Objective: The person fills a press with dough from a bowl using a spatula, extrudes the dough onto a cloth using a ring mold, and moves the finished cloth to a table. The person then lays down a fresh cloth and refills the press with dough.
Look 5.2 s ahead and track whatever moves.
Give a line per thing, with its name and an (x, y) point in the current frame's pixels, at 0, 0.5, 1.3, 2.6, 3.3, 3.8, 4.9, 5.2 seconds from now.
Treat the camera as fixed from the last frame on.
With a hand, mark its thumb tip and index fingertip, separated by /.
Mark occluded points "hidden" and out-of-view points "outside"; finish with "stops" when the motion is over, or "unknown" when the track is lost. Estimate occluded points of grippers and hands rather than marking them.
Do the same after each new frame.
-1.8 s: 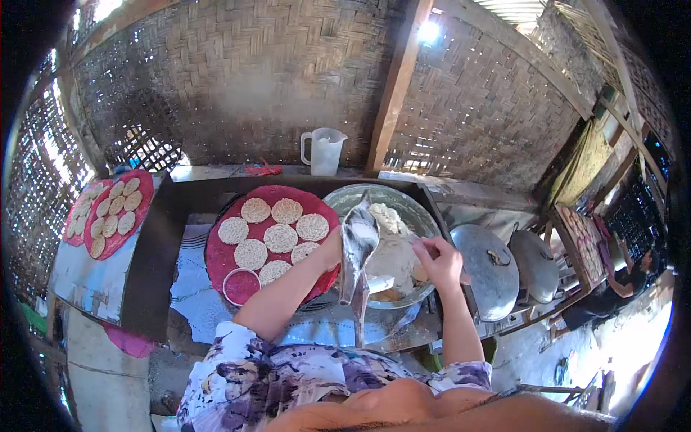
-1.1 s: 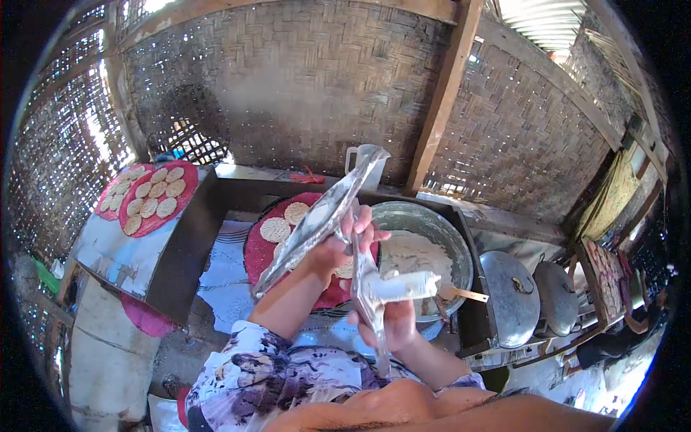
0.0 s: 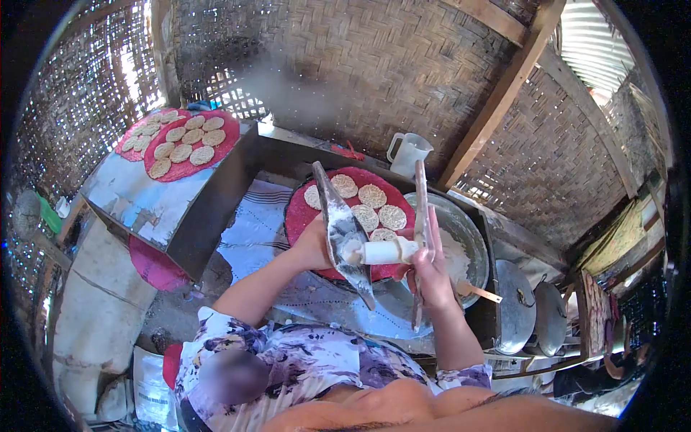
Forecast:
metal dough press body: (345, 240) (346, 241) (323, 231) (327, 230) (322, 235) (334, 207) (378, 317) (378, 302)
press plunger with white piston: (413, 251) (374, 222) (370, 204) (345, 211) (341, 223) (355, 194) (362, 318) (366, 308)
white ring mold: (317, 250) (317, 250) (317, 250) (317, 250) (317, 250) (317, 250) (261, 242) (272, 267)
left hand: (352, 267)/(354, 229) (354, 261)/(358, 224) (280, 184)/(322, 113) (272, 166)/(290, 165) (266, 171)/(292, 168) (257, 130)/(303, 119) (274, 250)/(244, 228) (277, 229)/(267, 218)
right hand: (417, 247)/(433, 211) (364, 272)/(378, 219) (410, 229)/(359, 261) (365, 229)/(362, 238) (365, 250)/(362, 252) (380, 222)/(366, 230) (388, 342)/(402, 322) (395, 315)/(404, 302)

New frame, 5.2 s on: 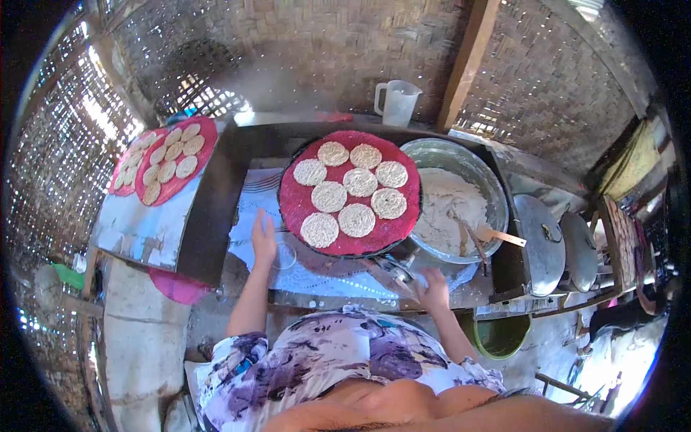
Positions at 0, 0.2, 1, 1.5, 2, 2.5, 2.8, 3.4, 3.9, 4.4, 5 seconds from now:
red cloth with dough rounds: (350, 193) (350, 193) (352, 192) (354, 193) (353, 191) (245, 169) (129, 195) (116, 206) stops
left hand: (273, 218)/(261, 209) (285, 189)/(272, 179) (290, 186)/(283, 183) (293, 187)/(282, 184) (295, 174)/(290, 162) (171, 161)/(165, 148) (90, 193)/(85, 184) (91, 217)/(87, 213) (117, 276)/(116, 280) (164, 288)/(160, 289) (161, 285)/(161, 288)
right hand: (415, 282)/(423, 266) (430, 214)/(433, 207) (412, 164)/(416, 162) (421, 166)/(423, 167) (419, 168)/(413, 158) (327, 116)/(315, 99) (166, 151)/(163, 136) (135, 169)/(130, 162) (127, 170)/(121, 158) (194, 217)/(190, 201) (273, 277)/(273, 262)

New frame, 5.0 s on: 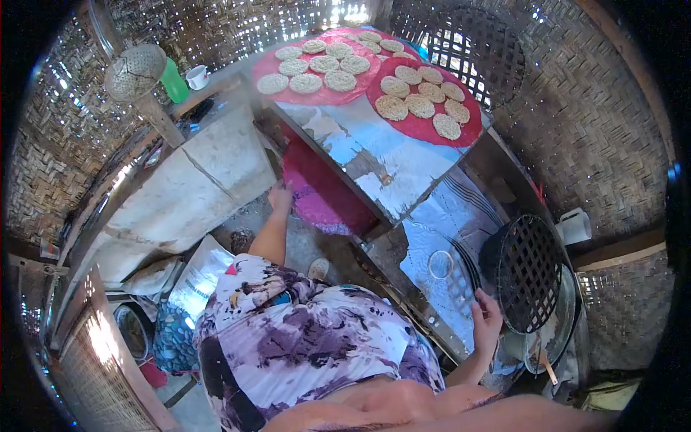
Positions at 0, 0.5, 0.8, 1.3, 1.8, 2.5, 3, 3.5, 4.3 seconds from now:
plain round red mesh cloth: hidden hidden hidden hidden hidden (319, 169) (291, 175) (301, 189) (519, 245)
pink-purple plastic sheet: (322, 194) (328, 197) (318, 191) (308, 178) (315, 195) (327, 207) stops
left hand: (288, 181)/(282, 182) (322, 162)/(323, 163) (275, 179)/(282, 175) (271, 177)/(279, 172) (310, 186)/(296, 184) (317, 157)/(319, 145) (291, 215)/(297, 208) (241, 192)/(260, 185) (533, 188)/(549, 172)
right hand: (474, 305)/(480, 293) (459, 314)/(464, 301) (446, 320)/(450, 306) (430, 317)/(434, 304) (416, 313)/(420, 298) (423, 312)/(427, 297) (411, 311)/(415, 296) (402, 274)/(424, 230) (587, 295)/(598, 295)

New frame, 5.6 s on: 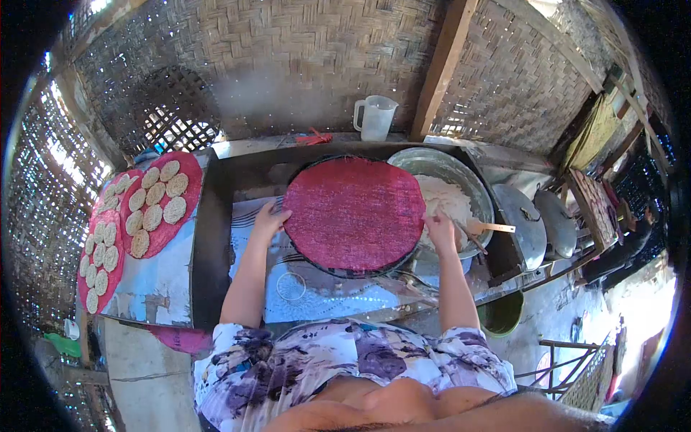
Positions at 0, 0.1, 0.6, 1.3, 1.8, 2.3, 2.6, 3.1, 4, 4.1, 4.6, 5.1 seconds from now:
metal dough press body: (416, 283) (416, 283) (416, 283) (416, 283) (416, 283) (402, 280) (409, 291) (435, 263) (330, 253) (329, 248) (314, 255) (321, 244)
press plunger with white piston: (402, 292) (402, 292) (402, 292) (402, 292) (402, 292) (391, 287) (386, 294) (444, 248) (328, 252) (326, 245) (307, 249) (311, 238)
white ring mold: (290, 286) (290, 286) (290, 286) (290, 286) (290, 286) (292, 288) (287, 289) (305, 248) (327, 259) stops
plain round red mesh cloth: (353, 214) (353, 214) (333, 198) (332, 204) (323, 224) stops
black perforated basket: (354, 274) (354, 274) (342, 259) (338, 261) (328, 291) stops
left hand: (291, 213)/(276, 199) (291, 219)/(277, 206) (273, 214)/(258, 199) (280, 218)/(285, 210) (249, 241)/(264, 237) (291, 280)/(284, 268) (275, 284)/(273, 284) (289, 242)/(284, 239) (253, 170)/(298, 152) (253, 176)/(291, 157) (244, 197)/(271, 183) (253, 191)/(274, 186)
right hand: (425, 216)/(431, 211) (417, 223)/(418, 216) (394, 198)/(392, 191) (387, 218)/(383, 213) (421, 246)/(429, 233) (409, 301)/(420, 274) (420, 319)/(425, 296) (468, 293)/(443, 282) (385, 237)/(364, 267) (380, 230)/(369, 261) (355, 238)/(365, 267) (358, 232)/(370, 248)

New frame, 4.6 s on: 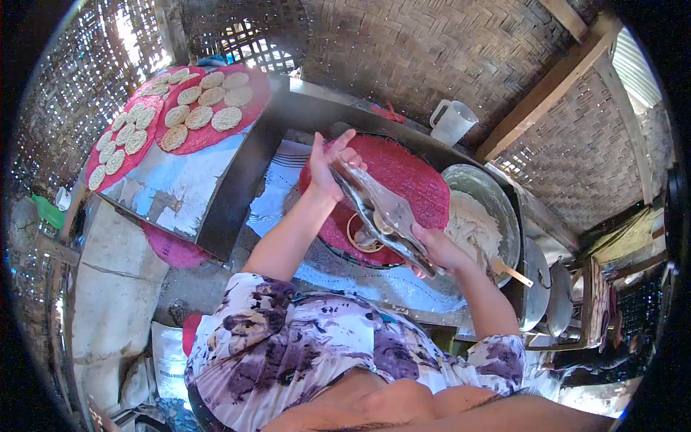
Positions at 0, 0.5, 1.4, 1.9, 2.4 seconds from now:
metal dough press body: (373, 221) (384, 214) (447, 203) (457, 275) (511, 212)
press plunger with white piston: (391, 211) (399, 203) (472, 213) (510, 326) (559, 239)
left hand: (318, 134)/(353, 133) (328, 132)/(354, 137) (438, 219)/(430, 203) (431, 266)/(438, 258) (521, 214)/(524, 202)
right hand: (414, 223)/(407, 255) (418, 219)/(418, 240) (467, 198)/(480, 177) (516, 307)/(546, 281) (545, 267)/(556, 253)

